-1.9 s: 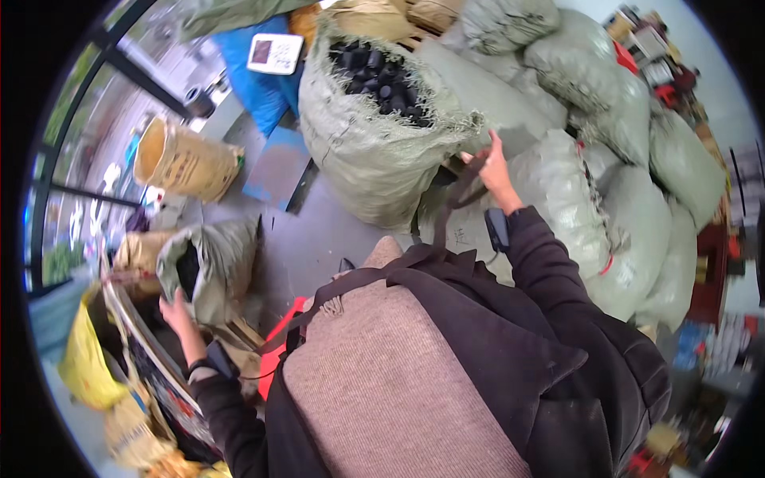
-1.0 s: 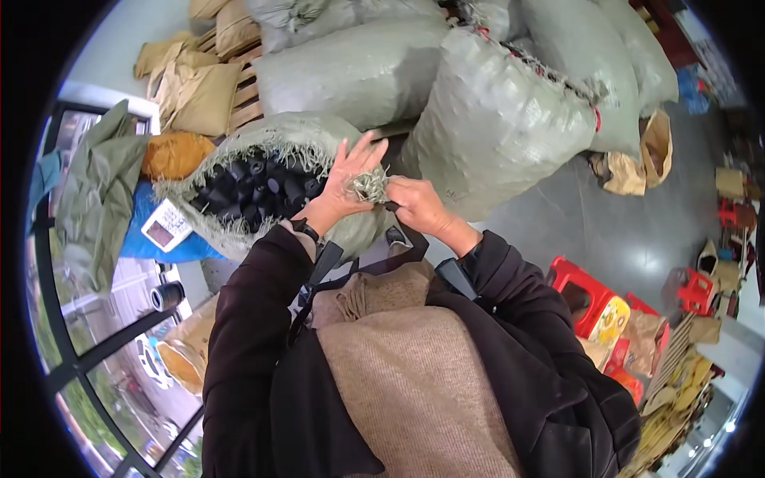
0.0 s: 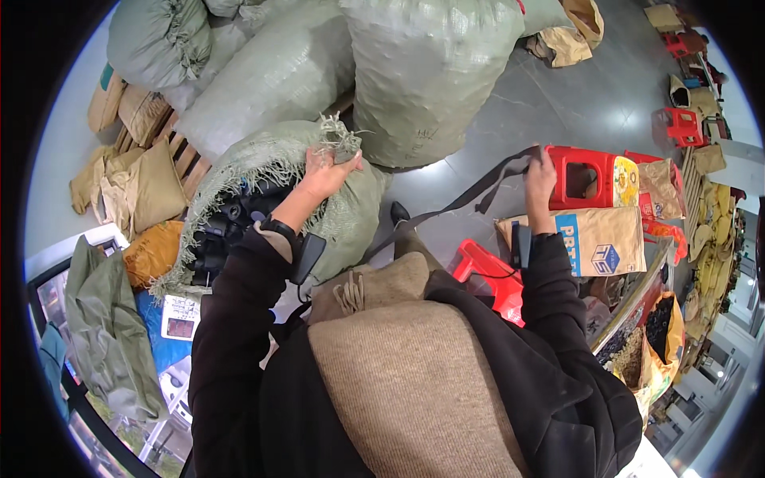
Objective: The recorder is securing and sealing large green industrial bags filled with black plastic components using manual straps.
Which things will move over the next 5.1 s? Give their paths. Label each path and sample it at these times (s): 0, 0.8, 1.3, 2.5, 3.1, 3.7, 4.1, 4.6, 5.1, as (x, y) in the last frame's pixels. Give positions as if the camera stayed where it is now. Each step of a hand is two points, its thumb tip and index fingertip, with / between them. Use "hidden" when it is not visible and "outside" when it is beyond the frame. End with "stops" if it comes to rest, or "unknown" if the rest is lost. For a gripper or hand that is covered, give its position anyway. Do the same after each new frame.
large green woven sack of black plastic parts: (273, 206) (268, 208) (266, 206) (286, 184) (280, 199) (272, 206) (272, 207) (281, 238) (289, 246)
long dark fabric strap: (480, 189) (493, 106) (492, 144) (376, 178) (366, 203) (380, 209) (321, 133) (365, 182) (373, 244)
left hand: (357, 156)/(355, 168) (354, 159)/(354, 161) (344, 164)/(352, 150) (348, 171)/(354, 156) (341, 175)/(344, 159) (351, 156)/(349, 152) (347, 166)/(342, 157) (355, 151)/(353, 151) (356, 137)/(343, 135)
right hand: (529, 156)/(530, 145) (565, 95)/(563, 80) (515, 71)/(501, 65) (393, 193)/(382, 176) (385, 231)/(382, 224) (282, 302)/(269, 293) (319, 303)/(301, 299) (422, 167)/(415, 175) (359, 223)/(349, 242)

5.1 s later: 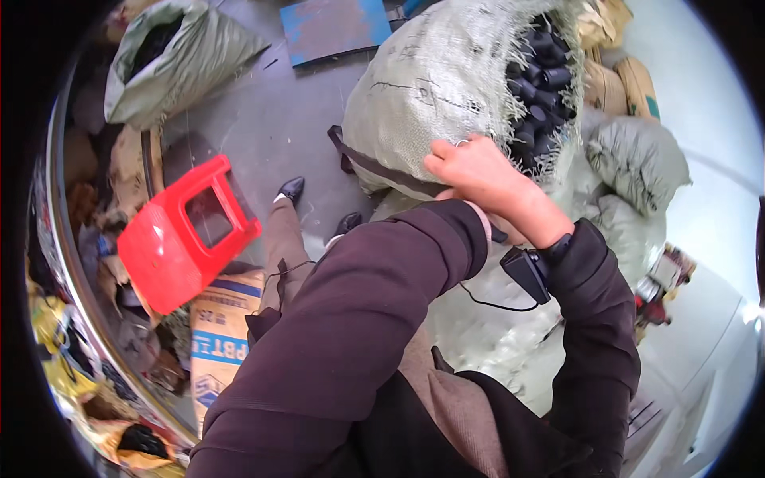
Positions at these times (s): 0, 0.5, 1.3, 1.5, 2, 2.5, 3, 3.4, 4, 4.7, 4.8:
large green woven sack of black plastic parts: (460, 96) (447, 99) (440, 101) (440, 99) (463, 92) (492, 109) (457, 101) (466, 118) (472, 122) (471, 97) (473, 97)
long dark fabric strap: (394, 176) (388, 181) (374, 178) (384, 167) (464, 127) (463, 165) (511, 319) (465, 272) (404, 212) (484, 262) (461, 260)
left hand: (506, 244)/(514, 235) (525, 241)/(533, 232) (539, 228)/(548, 219) (537, 229)/(547, 222) (513, 238)/(510, 233) (526, 232)/(519, 222) (529, 237)/(528, 234) (542, 244)/(542, 238) (546, 253)/(547, 245) (522, 232)/(519, 230) (515, 224)/(514, 223)
right hand: (447, 192)/(443, 169) (433, 188)/(431, 181) (424, 190)/(421, 185) (411, 178)/(415, 174) (565, 150)/(574, 159) (532, 247)/(537, 256) (461, 365)/(449, 363) (441, 401)/(445, 400) (513, 266)/(507, 259) (518, 283)/(513, 283) (497, 277)/(493, 277)

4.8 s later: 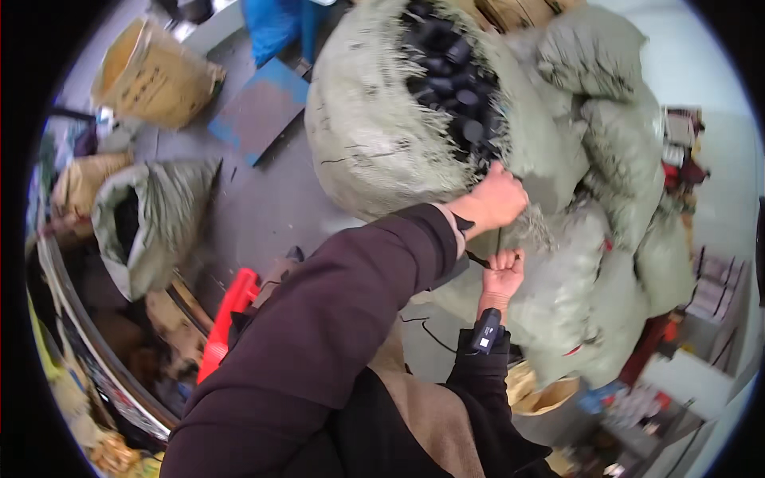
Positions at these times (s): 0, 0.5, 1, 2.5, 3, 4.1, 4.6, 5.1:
large green woven sack of black plastic parts: (406, 114) (449, 105) (488, 145) (463, 93) (458, 92) (450, 83) (462, 78) (454, 81)
long dark fabric strap: (480, 259) (453, 245) (494, 186) (517, 188) (495, 185) (484, 173) (496, 171) (492, 169)
left hand: (509, 203)/(508, 202) (488, 199)/(493, 191) (466, 187)/(486, 192) (487, 186)/(500, 180) (481, 177)/(500, 171) (478, 172)/(502, 168) (484, 172)/(509, 148) (485, 175)/(507, 144)
right hand: (521, 254)/(517, 257) (449, 263)/(456, 261) (433, 227)/(429, 224) (532, 202)/(530, 196) (516, 195)/(502, 208) (481, 183)/(487, 182) (502, 185)/(505, 184) (497, 184)/(494, 181)

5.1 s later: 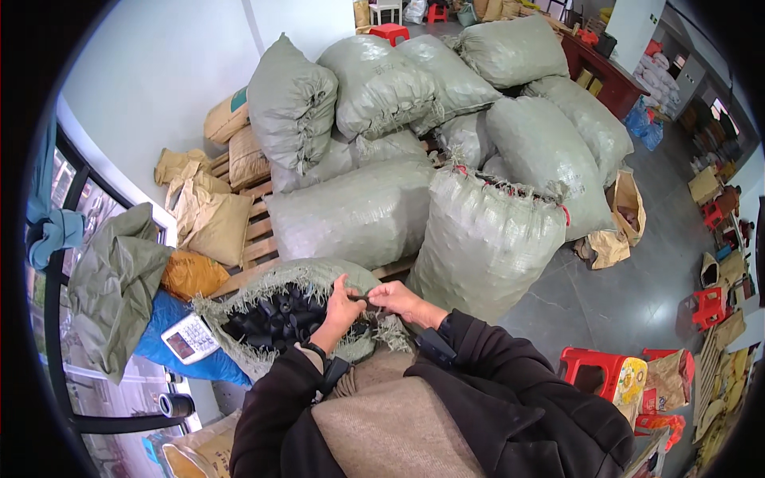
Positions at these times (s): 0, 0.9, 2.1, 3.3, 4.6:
long dark fabric strap: (360, 299) (362, 284) (366, 297) (376, 313) (372, 323)
left hand: (363, 306)/(345, 276) (357, 295)/(332, 270) (366, 302)/(365, 303) (352, 314)/(337, 307) (349, 302)/(343, 317)
right hand: (370, 301)/(369, 300) (381, 282)/(380, 280) (373, 298)/(368, 294) (390, 294)/(398, 290) (427, 313)/(429, 311)

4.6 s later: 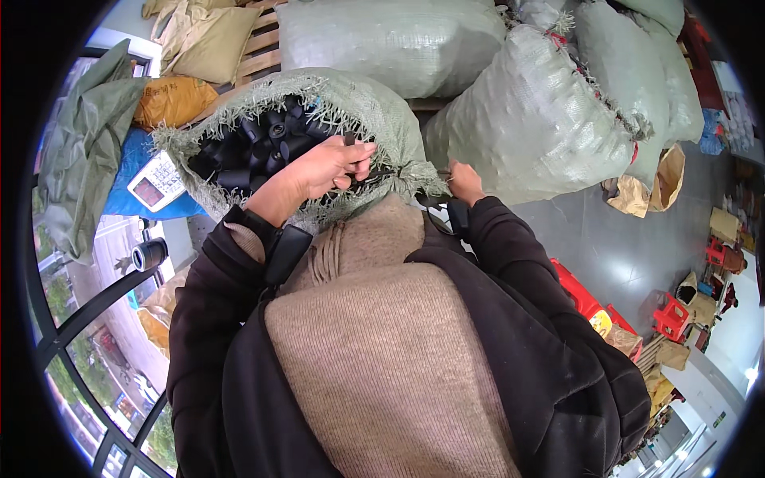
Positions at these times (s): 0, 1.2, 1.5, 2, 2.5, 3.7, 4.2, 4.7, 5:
large green woven sack of black plastic parts: (293, 146) (295, 147) (305, 136) (300, 143) (304, 136) (303, 133) (299, 132) (294, 131) (293, 129)
long dark fabric strap: (388, 171) (566, 109) (559, 44) (519, 166) (412, 125) (400, 139) (402, 145) (395, 137) (394, 138)
left hand: (373, 144)/(359, 164) (429, 174)/(425, 160) (425, 167)/(405, 162) (411, 131)/(406, 139) (404, 134)/(407, 135) (384, 142)/(385, 133) (394, 141)/(406, 131) (391, 144)/(390, 134) (393, 146)/(388, 137)
right hand: (450, 173)/(453, 171) (677, 95)/(668, 93) outside (433, 130)/(430, 117) (427, 128)/(425, 127) (407, 134)/(405, 132) (396, 135)/(389, 121) (401, 144)/(390, 131) (403, 147)/(393, 135)

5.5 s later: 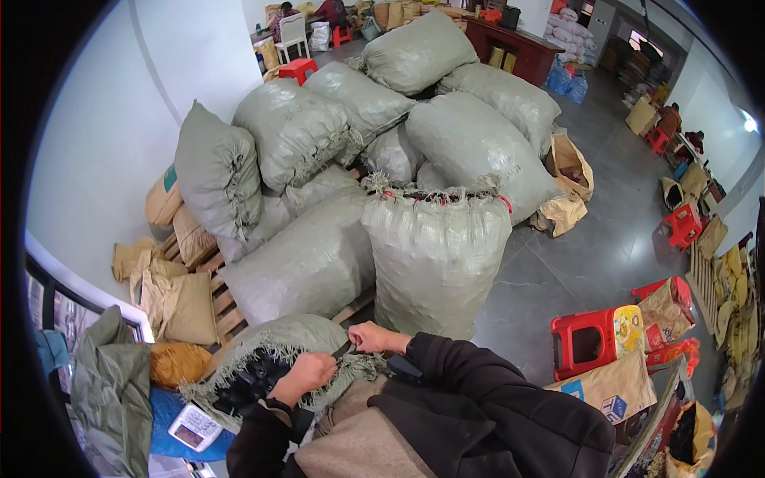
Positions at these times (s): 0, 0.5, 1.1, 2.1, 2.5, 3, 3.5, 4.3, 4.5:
large green woven sack of black plastic parts: (273, 373) (271, 381) (281, 380) (280, 377) (295, 382) (292, 377) (292, 380) (304, 398) (304, 395)
long dark fabric strap: (343, 349) (342, 344) (350, 336) (429, 304) (473, 303) (498, 346) (415, 379) (350, 349) (350, 349)
left hand: (334, 369)/(328, 368) (326, 378)/(318, 361) (332, 400)/(322, 390) (319, 346)/(326, 336) (323, 357)/(328, 350) (334, 345)/(337, 342) (329, 350)/(335, 344) stops
right hand: (358, 348)/(357, 341) (349, 325)/(349, 325) (346, 328)/(357, 340) (464, 258)/(466, 257) (550, 246)/(554, 243) (686, 315)/(685, 319) (487, 323)/(491, 310) (341, 379)/(335, 365) (336, 387)/(329, 372)

